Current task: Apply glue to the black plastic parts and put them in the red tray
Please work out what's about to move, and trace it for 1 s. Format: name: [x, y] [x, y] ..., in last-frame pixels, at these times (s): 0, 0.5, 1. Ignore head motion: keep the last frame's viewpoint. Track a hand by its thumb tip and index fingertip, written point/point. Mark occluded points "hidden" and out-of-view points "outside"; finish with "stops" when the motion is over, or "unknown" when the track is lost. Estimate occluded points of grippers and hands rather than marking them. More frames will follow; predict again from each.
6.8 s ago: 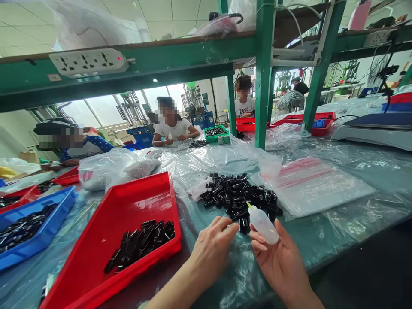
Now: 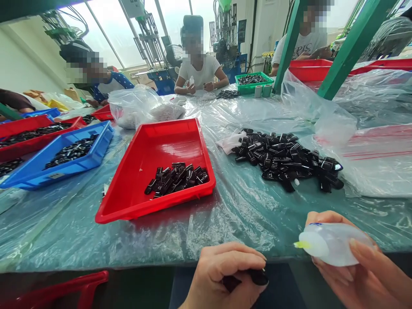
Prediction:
small black plastic part: [255, 276] [174, 183] hidden
left hand: [259, 277]/[274, 274] [178, 182]/[177, 176] [267, 182]/[270, 187]

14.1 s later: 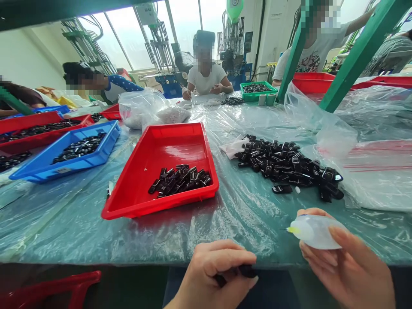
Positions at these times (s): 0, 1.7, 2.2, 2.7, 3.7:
translucent glue bottle with yellow nozzle: hidden [323, 204] [326, 222] [331, 246] [337, 225]
small black plastic part: [282, 189] [280, 200] [253, 280] [251, 279] [254, 284]
left hand: [251, 273]/[260, 265] [270, 205]/[272, 206] [253, 284]/[265, 278] [254, 271]/[257, 273] [267, 289]/[262, 278]

